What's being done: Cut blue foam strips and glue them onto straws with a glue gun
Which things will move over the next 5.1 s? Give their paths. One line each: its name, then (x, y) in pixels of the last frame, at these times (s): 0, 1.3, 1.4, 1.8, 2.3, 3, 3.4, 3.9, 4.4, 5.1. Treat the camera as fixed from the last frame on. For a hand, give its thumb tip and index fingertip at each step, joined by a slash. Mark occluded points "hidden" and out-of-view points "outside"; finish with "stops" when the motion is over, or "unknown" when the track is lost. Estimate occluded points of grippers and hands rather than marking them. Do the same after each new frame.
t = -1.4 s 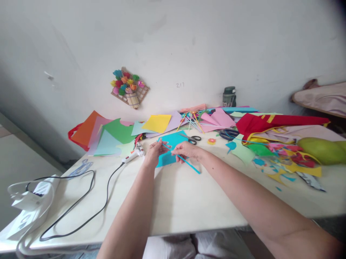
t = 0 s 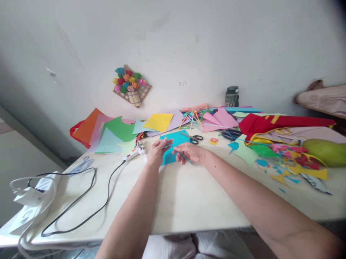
thin blue straw: (181, 154) (164, 163) (167, 163) (170, 167) (169, 168) (169, 171) (169, 172) (169, 167) (164, 164) (166, 167)
left hand: (166, 140)/(166, 143) (164, 140)/(166, 141) (166, 141)/(168, 142) (171, 144)/(173, 145) (178, 147)/(178, 149) (179, 147)/(179, 149) (179, 147)/(179, 149) (170, 141)/(172, 142) (163, 139)/(164, 138) (166, 142)/(168, 141)
right hand: (174, 148)/(174, 154) (183, 140)/(184, 142) (186, 139)/(187, 141) (180, 139)/(179, 141) (177, 140)/(179, 145) (178, 142)/(179, 146) (179, 141)/(179, 145) (183, 142)/(182, 142) (214, 136)/(214, 134) (213, 139)/(215, 137)

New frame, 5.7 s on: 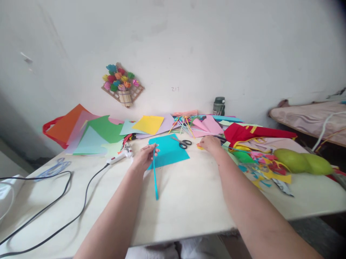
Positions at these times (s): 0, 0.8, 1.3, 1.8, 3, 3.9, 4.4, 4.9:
small orange foam cutout: (199, 145) (199, 144) (199, 144) hidden (199, 144) (189, 137) (169, 147) (167, 150)
left hand: (155, 145)/(157, 145) (156, 146)/(158, 146) (156, 146)/(158, 146) (157, 146)/(158, 146) (158, 146)/(159, 147) (160, 145)/(162, 148) (165, 147)/(162, 150) (165, 150)/(162, 152)
right hand: (199, 144)/(202, 144) (199, 143)/(202, 145) (201, 142)/(199, 141) (197, 143)/(200, 142) (198, 144)/(201, 141) (188, 137)/(187, 134) (169, 145)/(167, 140) (166, 147)/(165, 142)

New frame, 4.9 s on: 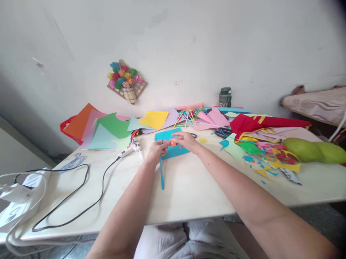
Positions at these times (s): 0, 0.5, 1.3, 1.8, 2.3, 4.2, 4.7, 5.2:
thin blue straw: (161, 165) (160, 167) (159, 164) (156, 163) (155, 169) hidden (149, 147) (155, 164)
white hot glue gun: (134, 147) (134, 147) (134, 147) (134, 147) (134, 147) (135, 147) (161, 126) (175, 128)
left hand: (171, 143)/(168, 145) (173, 145)/(170, 148) (169, 142)/(166, 144) (156, 134)/(161, 140) (167, 140)/(168, 147) unknown
right hand: (172, 140)/(170, 136) (174, 138)/(175, 140) (178, 134)/(177, 138) (174, 144)/(171, 143) (167, 140)/(167, 146) (131, 150)/(131, 150) (154, 130)/(157, 131) (174, 137)/(175, 135)

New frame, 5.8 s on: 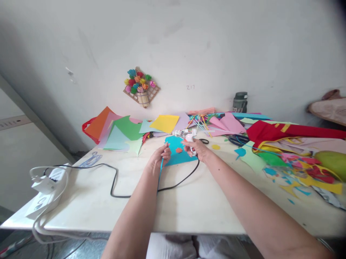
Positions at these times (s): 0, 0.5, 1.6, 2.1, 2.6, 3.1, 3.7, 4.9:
thin blue straw: (162, 165) (158, 170) stops

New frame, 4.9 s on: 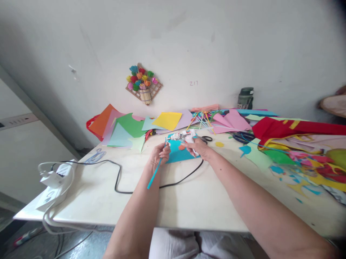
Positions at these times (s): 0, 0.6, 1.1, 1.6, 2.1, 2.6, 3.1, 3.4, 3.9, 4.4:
thin blue straw: (158, 165) (158, 166) (158, 166) (152, 157) (147, 144) (172, 157) (176, 165) (175, 166) (179, 169) (181, 169)
small orange foam cutout: (182, 147) (182, 147) (182, 147) (182, 147) (182, 147) (182, 147) (182, 147) (185, 141) (189, 141) (188, 140)
white hot glue gun: (187, 135) (187, 135) (188, 135) (180, 135) (151, 148) (150, 151) stops
left hand: (166, 143)/(166, 144) (167, 144)/(166, 144) (166, 143)/(166, 143) (147, 135)/(148, 137) (138, 119)/(140, 120) (167, 130)/(168, 132) (175, 138)/(176, 140) (176, 137)/(177, 140) (184, 140)/(184, 145) (186, 139)/(185, 146)
right hand: (183, 144)/(188, 147) (183, 144)/(188, 147) (183, 143)/(188, 146) (177, 142)/(180, 145) (159, 152)/(156, 147) (183, 140)/(182, 140) (182, 148)/(182, 146) (184, 141)/(185, 141) (189, 139)/(189, 139) (188, 139)/(187, 139)

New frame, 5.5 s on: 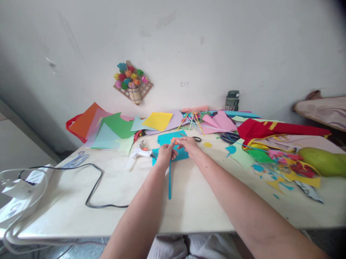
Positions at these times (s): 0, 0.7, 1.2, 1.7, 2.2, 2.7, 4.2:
left hand: (175, 140)/(174, 147) (174, 141)/(174, 147) (174, 143)/(176, 146) (177, 143)/(175, 147) (179, 144)/(176, 148) stops

